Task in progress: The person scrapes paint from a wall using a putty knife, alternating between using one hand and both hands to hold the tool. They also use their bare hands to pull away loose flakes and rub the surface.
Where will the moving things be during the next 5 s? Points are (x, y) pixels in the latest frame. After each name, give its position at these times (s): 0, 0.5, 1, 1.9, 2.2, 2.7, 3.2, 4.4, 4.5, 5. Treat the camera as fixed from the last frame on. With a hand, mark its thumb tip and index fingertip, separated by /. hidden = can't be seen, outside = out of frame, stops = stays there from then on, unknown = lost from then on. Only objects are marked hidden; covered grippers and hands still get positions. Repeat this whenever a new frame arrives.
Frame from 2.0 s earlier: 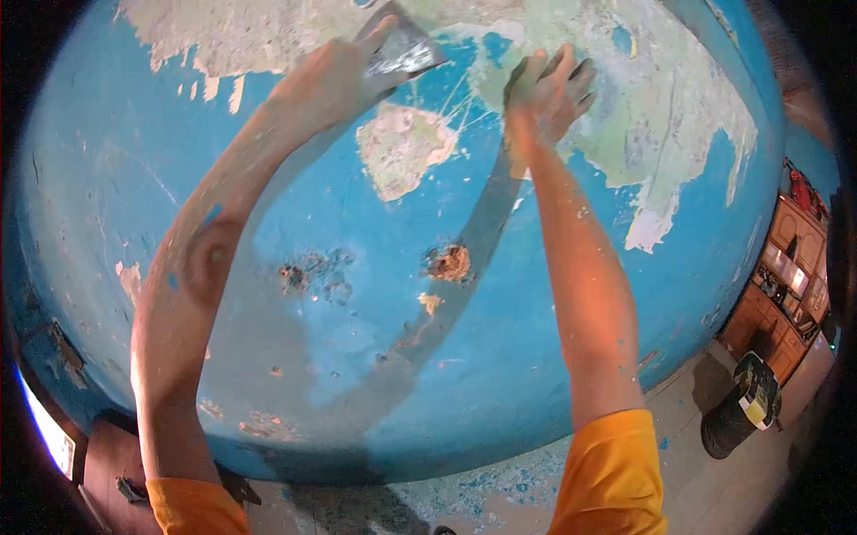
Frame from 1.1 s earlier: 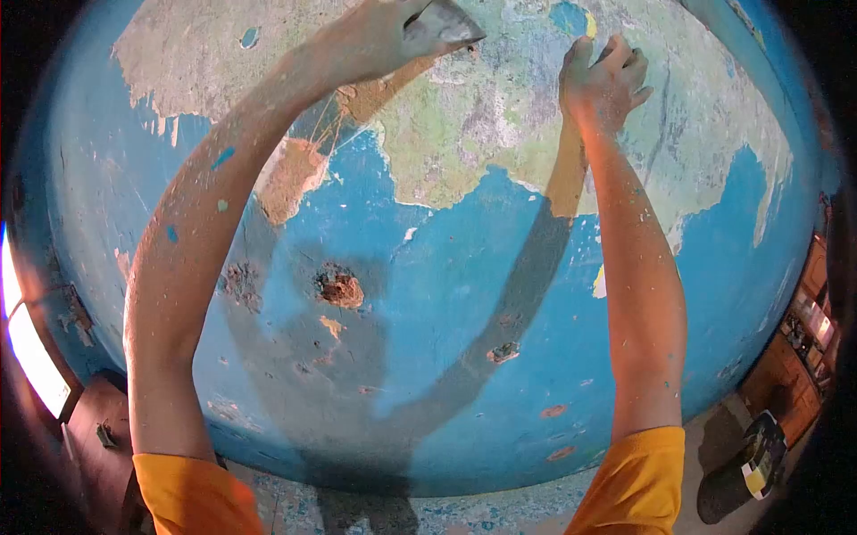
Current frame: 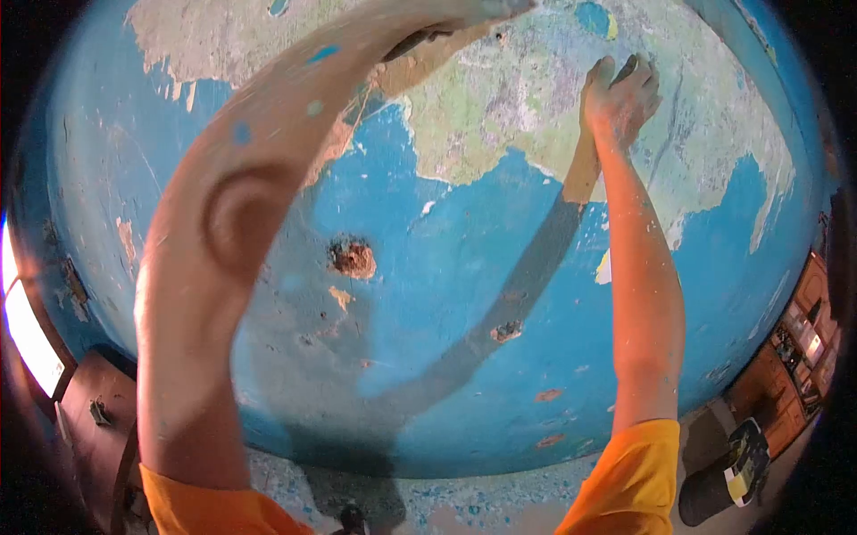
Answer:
wide metal putty knife with dark handle: (485, 8) (492, 25) (553, 40) (555, 1) (553, 2) outside outside outside (561, 8) outside
left hand: (517, 16)/outside (523, 48)/outside (570, 28)/outside (407, 21)/outside (420, 25)/(421, 5) (422, 23)/(425, 5) (417, 26)/(418, 8) (412, 28)/(418, 12) stops
right hand: (604, 57)/(638, 56) (607, 69)/(639, 64) (573, 56)/(566, 51) (559, 11)/outside (553, 14)/outside (561, 13)/outside (556, 13)/outside (557, 15)/outside (555, 26)/outside (554, 9)/outside

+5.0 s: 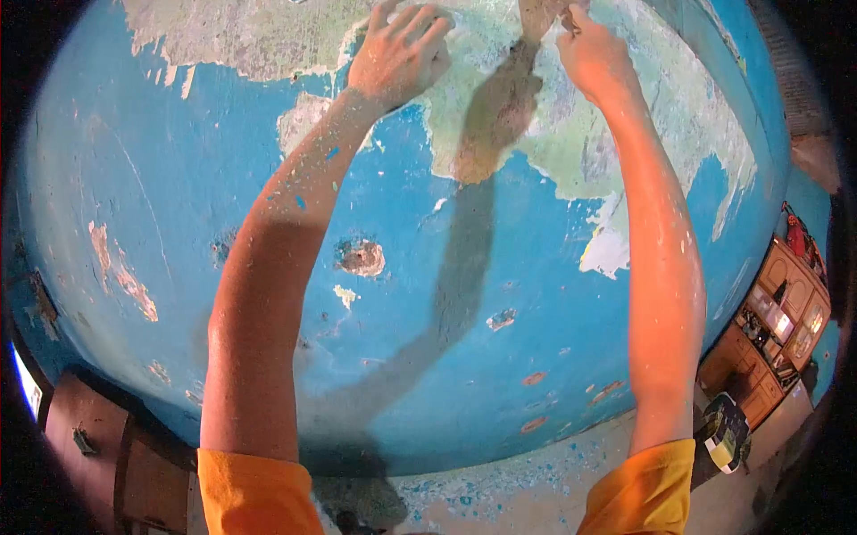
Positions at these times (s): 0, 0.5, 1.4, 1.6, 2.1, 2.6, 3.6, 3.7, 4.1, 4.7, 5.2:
wide metal putty knife with dark handle: (572, 16) (572, 21) (562, 8) (578, 25) (579, 27) (566, 19) outside (551, 7) (557, 21) (533, 20) (415, 19)
left hand: (444, 37)/(453, 23) (441, 39)/(451, 25) (435, 41)/(446, 24) (437, 45)/(449, 28) (436, 44)/(446, 27) (429, 52)/(440, 31) (426, 53)/(437, 31) (420, 55)/(430, 32) (421, 59)/(429, 37) (420, 84)/(416, 41) (448, 18)/(432, 44)
right hand: (569, 32)/(574, 7) (571, 44)/(576, 20) (564, 22)/(566, 7) (571, 37)/(569, 17) (577, 45)/(579, 27) (569, 41)/(574, 16) (546, 13)/(552, 1) (548, 19)/(554, 1) (559, 37)/(564, 18) (528, 30)/(544, 17) (398, 55)/(424, 43)

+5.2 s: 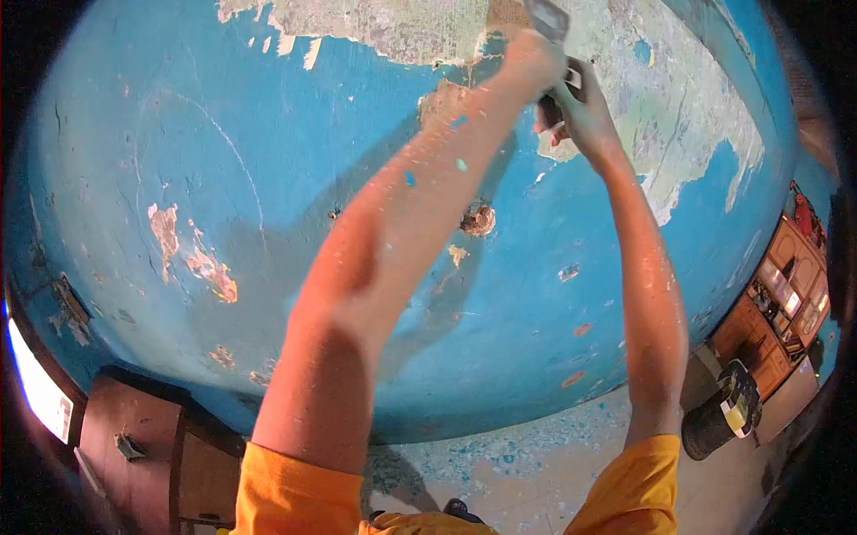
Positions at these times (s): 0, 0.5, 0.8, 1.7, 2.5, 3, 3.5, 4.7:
wide metal putty knife with dark handle: (548, 40) (462, 10) (386, 36) (489, 37) (495, 75) (526, 63) (530, 74) (495, 91)
left hand: (570, 44)/(549, 57) (446, 10)/outside (385, 46)/(399, 5) (475, 49)/(482, 11) (490, 88)/(506, 56) (512, 73)/(511, 39) (516, 94)/(520, 66) (488, 123)/(489, 74)
right hand: (552, 73)/(555, 61) (538, 24)/(574, 16) (550, 36)/(576, 22) (559, 37)/(574, 30) (589, 81)/(603, 71) (586, 83)/(603, 72) (587, 80)/(605, 71) (582, 85)/(607, 75)

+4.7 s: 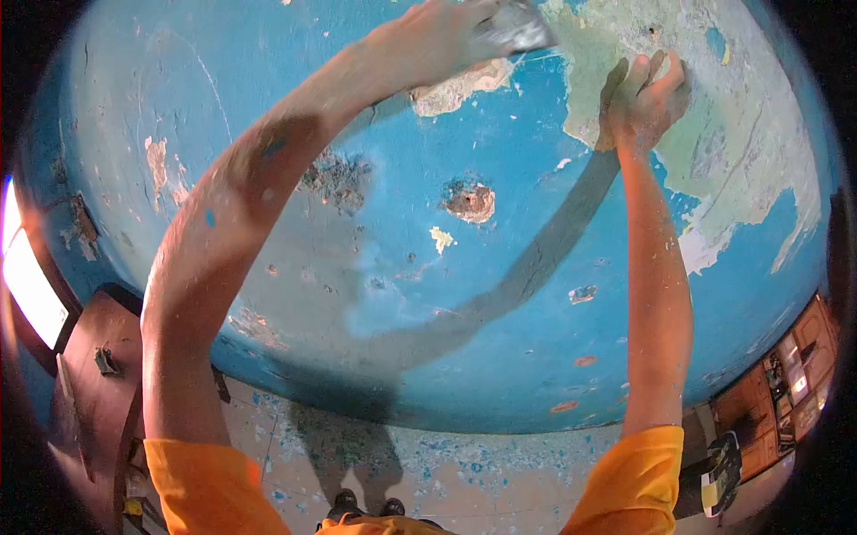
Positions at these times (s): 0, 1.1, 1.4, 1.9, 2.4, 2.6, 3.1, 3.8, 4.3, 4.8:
wide metal putty knife with dark handle: (503, 31) (448, 86) (439, 93) (449, 97) (458, 87) (460, 81) (455, 108) (468, 76) (475, 100) (490, 79)
left hand: (488, 70)/(499, 9) (472, 100)/(454, 42) (446, 84)/(433, 62) (459, 71)/(486, 106) (470, 46)/(494, 86) (468, 59)/(497, 98) (463, 61)/(493, 100) (474, 48)/(499, 84) (482, 73)/(508, 107) (497, 44)/(521, 89)
right hand: (635, 52)/(669, 49) (436, 144)/(458, 126) (437, 141)/(461, 114) (435, 140)/(458, 109) (443, 108)/(468, 86) (443, 110)/(467, 87) (443, 133)/(474, 105) (454, 107)/(475, 87) (460, 136)/(489, 116) (472, 106)/(492, 91)

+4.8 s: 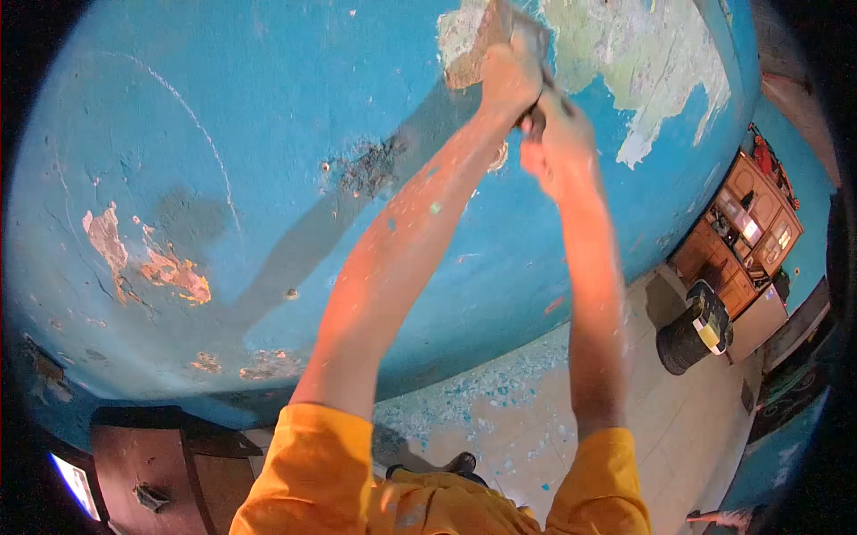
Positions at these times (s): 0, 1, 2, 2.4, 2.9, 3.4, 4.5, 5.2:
wide metal putty knife with dark handle: (522, 56) (558, 33) outside outside outside (482, 10) (507, 86) (517, 110)
left hand: (520, 25)/(529, 58) (566, 27)/(549, 36) (557, 10)/outside (483, 1)/outside outside (457, 28)/outside (517, 103)/(503, 51) (521, 128)/(499, 74)
right hand: (541, 85)/(531, 67) (577, 62)/(571, 39) (557, 15)/outside outside outside outside outside outside

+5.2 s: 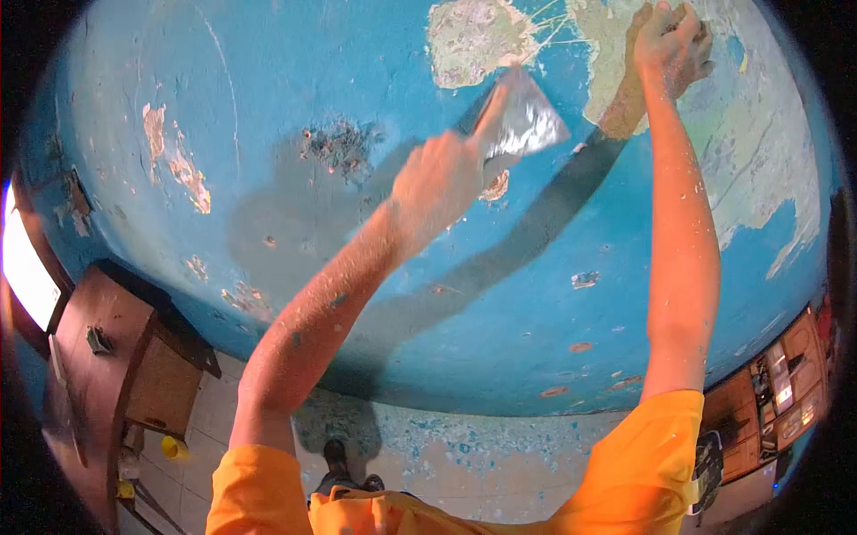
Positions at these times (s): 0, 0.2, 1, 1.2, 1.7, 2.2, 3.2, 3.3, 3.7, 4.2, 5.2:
wide metal putty knife with dark handle: (509, 126) (551, 63) (560, 119) (567, 115) (587, 121) (570, 125) (568, 88) (562, 95) (549, 86) (548, 63) (545, 56)
left hand: (509, 148)/(497, 79) (547, 100)/(528, 35) (561, 150)/(537, 79) (571, 147)/(538, 75) (580, 140)/(551, 76) (511, 103)/(512, 54) (398, 84)/(420, 39) (396, 84)/(417, 39) (393, 91)/(412, 48) stops
right hand: (665, 8)/(691, 9) (666, 7)/(691, 6) (666, 8)/(694, 11) (678, 30)/(702, 26) (579, 161)/(600, 144) (565, 141)/(588, 121) (538, 96)/(572, 69) (536, 101)/(571, 78) (524, 81)/(563, 55) (525, 60)/(560, 41) (528, 37)/(543, 28)

